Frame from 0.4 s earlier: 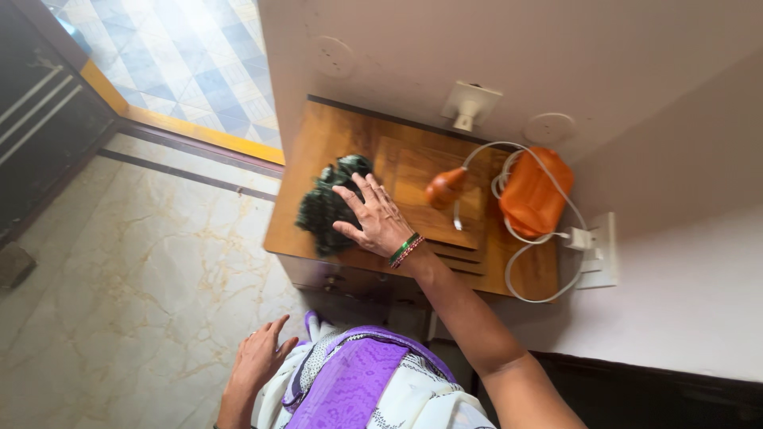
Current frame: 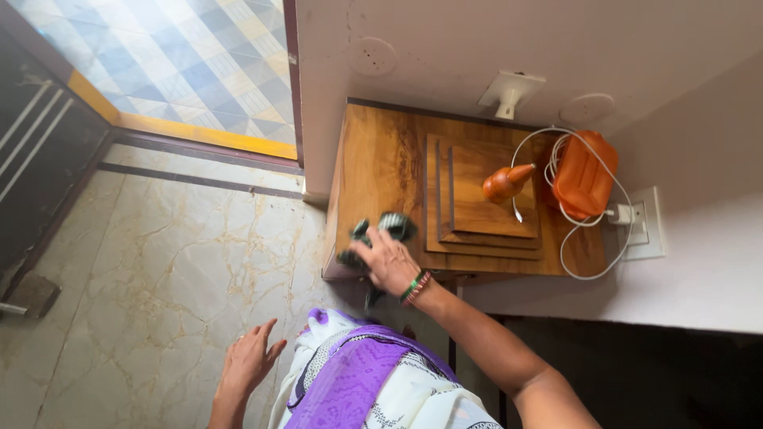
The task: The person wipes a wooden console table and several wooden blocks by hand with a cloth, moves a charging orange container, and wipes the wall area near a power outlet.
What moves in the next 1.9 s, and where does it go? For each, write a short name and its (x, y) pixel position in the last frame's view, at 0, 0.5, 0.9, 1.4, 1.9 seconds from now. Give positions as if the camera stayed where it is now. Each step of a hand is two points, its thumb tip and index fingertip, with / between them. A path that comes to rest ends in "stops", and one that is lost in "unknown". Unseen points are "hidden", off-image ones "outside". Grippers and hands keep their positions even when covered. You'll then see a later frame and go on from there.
dark green cloth: (377, 244) (388, 201) (395, 181) (409, 146) (374, 234)
left hand: (284, 343)/(274, 320) (264, 341)/(256, 318) (258, 335)/(249, 313) (257, 347)/(246, 327) (276, 326)/(270, 303)
right hand: (373, 255)/(357, 236) (387, 186)/(411, 152) (370, 180)/(383, 148) (385, 143)/(399, 121) (354, 251)/(355, 219)

